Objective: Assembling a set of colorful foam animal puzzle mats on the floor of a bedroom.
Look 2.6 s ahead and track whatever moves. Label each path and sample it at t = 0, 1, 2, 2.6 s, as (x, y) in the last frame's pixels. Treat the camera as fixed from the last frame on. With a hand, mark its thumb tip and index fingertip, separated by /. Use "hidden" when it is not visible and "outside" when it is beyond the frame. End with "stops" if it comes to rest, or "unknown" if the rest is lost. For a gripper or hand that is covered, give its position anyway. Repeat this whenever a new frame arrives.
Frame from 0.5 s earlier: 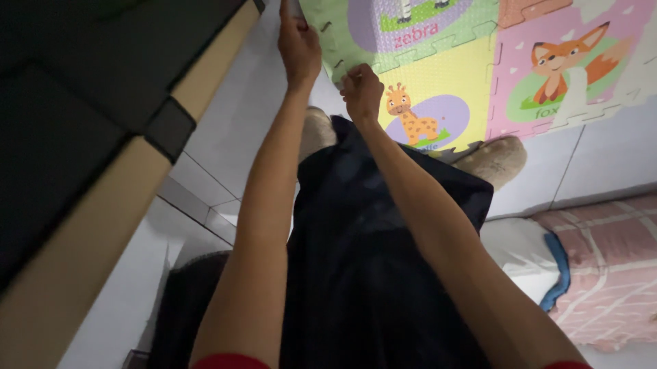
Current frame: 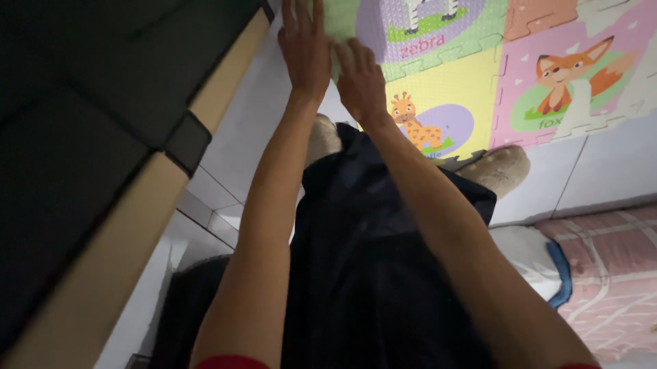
green zebra foam puzzle mat: (416, 21) (405, 11) stops
left hand: (325, 35)/outside (374, 137)/(356, 111) outside unknown
right hand: (344, 75)/(341, 46) (445, 137)/(463, 105) outside unknown

